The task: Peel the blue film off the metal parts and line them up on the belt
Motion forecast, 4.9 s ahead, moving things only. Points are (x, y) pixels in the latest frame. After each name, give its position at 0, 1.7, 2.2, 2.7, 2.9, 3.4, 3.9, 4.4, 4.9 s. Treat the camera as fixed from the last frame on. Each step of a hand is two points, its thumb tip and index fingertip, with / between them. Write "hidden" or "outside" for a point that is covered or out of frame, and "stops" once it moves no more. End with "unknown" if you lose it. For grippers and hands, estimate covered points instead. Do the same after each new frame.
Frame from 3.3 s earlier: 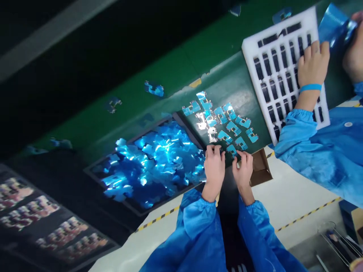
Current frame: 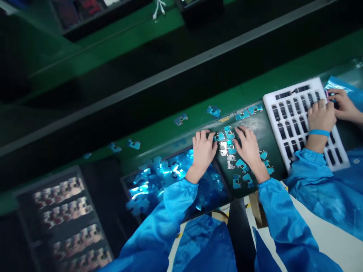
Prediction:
metal part with blue film: (219, 137) (211, 131) stops
silver metal part: hidden hidden (188, 118) (195, 121) (192, 127) (166, 153) (170, 171) (166, 177) (169, 182)
metal part with blue film: hidden (216, 97) (205, 100) (211, 113) (205, 123) (192, 143) (181, 163) (178, 172) (176, 174)
right hand: (236, 139)/(234, 128) (209, 99)/(216, 92) (211, 86)/(207, 92) (208, 122)/(210, 111) (208, 132)/(207, 121) (201, 143)/(196, 141) (191, 166)/(184, 163) (187, 172)/(178, 169) (179, 180)/(172, 169)

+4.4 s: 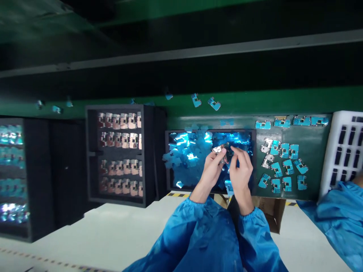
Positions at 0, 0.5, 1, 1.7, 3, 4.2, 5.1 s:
silver metal part: (219, 151) (219, 156) (217, 153) (215, 152) (204, 149) (274, 138) hidden
metal part with blue film: (229, 151) (228, 152) (230, 151) (261, 160) (264, 162) (307, 141) (318, 136)
left hand: (228, 148)/(225, 153) (224, 149)/(223, 152) (228, 149)/(226, 153) (225, 149)/(224, 155) (215, 144)/(217, 150) (278, 137)/(278, 137) (296, 136)/(302, 134)
right hand: (237, 155)/(229, 148) (230, 159)/(230, 146) (244, 158)/(235, 153) (256, 152)/(253, 148) (252, 153)/(253, 160) (315, 142)/(311, 143) (308, 149)/(306, 138)

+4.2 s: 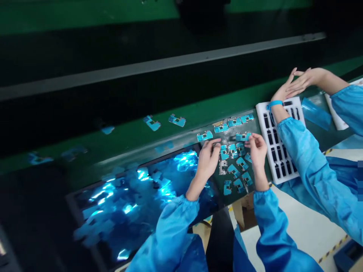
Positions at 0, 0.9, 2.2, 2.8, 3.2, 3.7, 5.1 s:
metal part with blue film: (243, 137) (252, 128) stops
silver metal part: (223, 167) (223, 167) (223, 167) (223, 167) (221, 160) (218, 155) (212, 154)
left hand: (218, 144)/(221, 142) (238, 135)/(242, 130) (211, 151)/(215, 143) (212, 152)/(216, 145) (225, 167)/(223, 160) (219, 163)/(222, 157) (229, 160)/(233, 150)
right hand: (247, 136)/(248, 137) (249, 142)/(246, 133) (226, 142)/(230, 137) (229, 138)/(236, 137) (248, 148)/(249, 142) (238, 155)/(230, 145) (240, 166)/(241, 158)

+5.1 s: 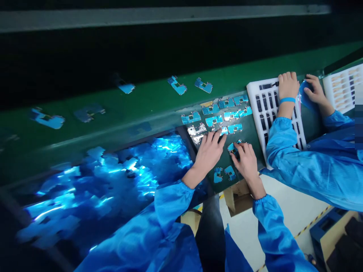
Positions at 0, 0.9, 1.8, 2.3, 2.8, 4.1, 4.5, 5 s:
metal part with blue film: hidden hidden hidden hidden hidden (213, 81) (220, 139) (217, 160)
left hand: (220, 145)/(225, 135) (214, 159)/(215, 148) (236, 146)/(240, 132) (223, 153)/(222, 143) (212, 155)/(215, 146) (218, 86)/(210, 68) (223, 143)/(227, 128) (221, 164)/(226, 149)
right hand: (233, 152)/(234, 144) (249, 128)/(252, 129) (246, 132)/(250, 128) (244, 147)/(245, 138) (236, 148)/(231, 142) unknown

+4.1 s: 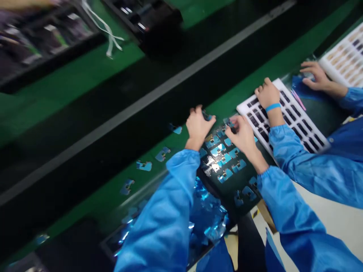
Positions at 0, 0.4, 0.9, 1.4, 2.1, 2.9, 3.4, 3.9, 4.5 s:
metal part with blue film: (239, 199) (239, 199) (239, 199) (239, 199) (239, 199) (239, 199) (237, 196) (234, 193) (229, 185)
metal part with blue film: (254, 184) (254, 184) (254, 184) (254, 184) (254, 184) (254, 184) (254, 184) (257, 185) (257, 172)
metal part with blue film: (208, 117) (226, 167) (230, 188) (238, 180) hidden hidden hidden hidden hidden
metal part with blue film: hidden (257, 157) (257, 158) (252, 158) (257, 145) (259, 152) stops
left hand: (212, 119)/(202, 108) (231, 170)/(229, 155) (235, 190)/(234, 174) (241, 191)/(243, 175) (255, 162)/(263, 147) (247, 165)/(253, 155) (249, 185)/(252, 179) (240, 203)/(239, 189) (234, 193)/(234, 181)

